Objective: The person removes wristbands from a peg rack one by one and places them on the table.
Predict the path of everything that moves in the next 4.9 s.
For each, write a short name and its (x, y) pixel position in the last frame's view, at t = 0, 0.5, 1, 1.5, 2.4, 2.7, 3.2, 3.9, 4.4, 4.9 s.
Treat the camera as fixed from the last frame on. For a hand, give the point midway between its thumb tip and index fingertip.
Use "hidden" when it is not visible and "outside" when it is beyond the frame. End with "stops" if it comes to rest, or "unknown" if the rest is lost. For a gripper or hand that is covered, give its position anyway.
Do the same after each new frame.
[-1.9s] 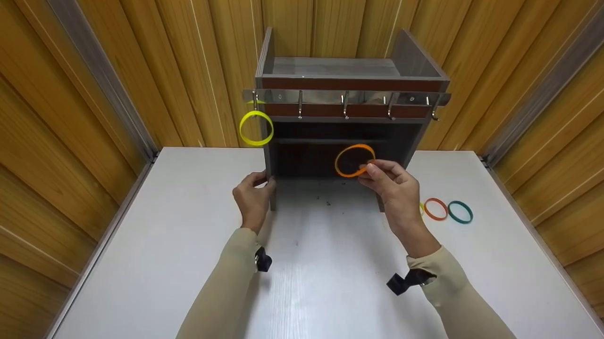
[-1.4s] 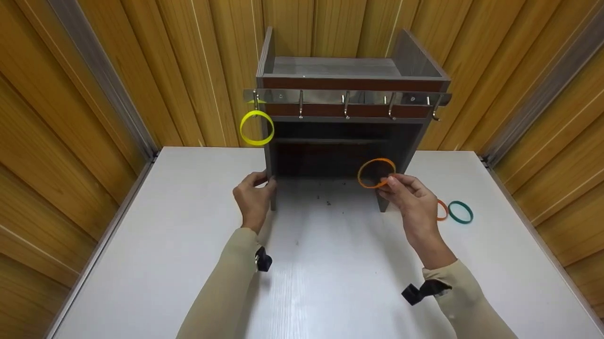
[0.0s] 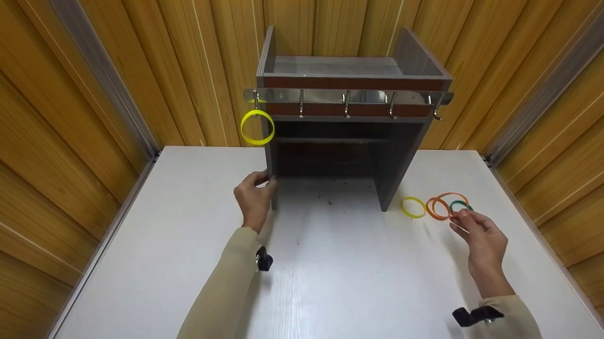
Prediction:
orange wristband: (450, 205) (466, 211) (473, 217) (476, 225) (479, 230) stops
right hand: (466, 213) (482, 219) (490, 224) (492, 233) (495, 239) (497, 240) (501, 241) (494, 224) (489, 216) (470, 205)

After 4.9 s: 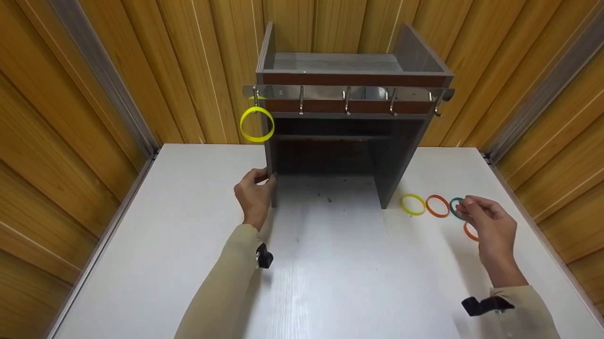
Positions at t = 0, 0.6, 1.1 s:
right hand: (470, 203) (437, 187) (404, 176)

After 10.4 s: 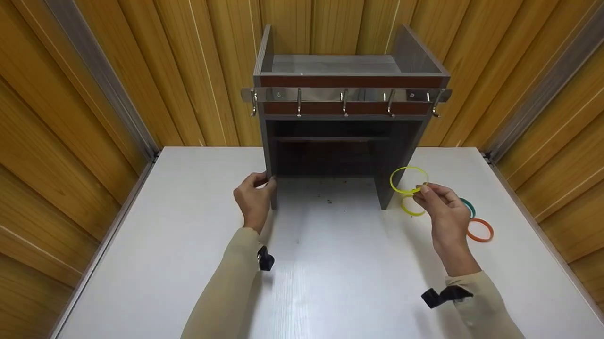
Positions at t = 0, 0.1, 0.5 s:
yellow wristband: (409, 180) (414, 183) (431, 193)
right hand: (429, 189) (434, 192) (449, 203)

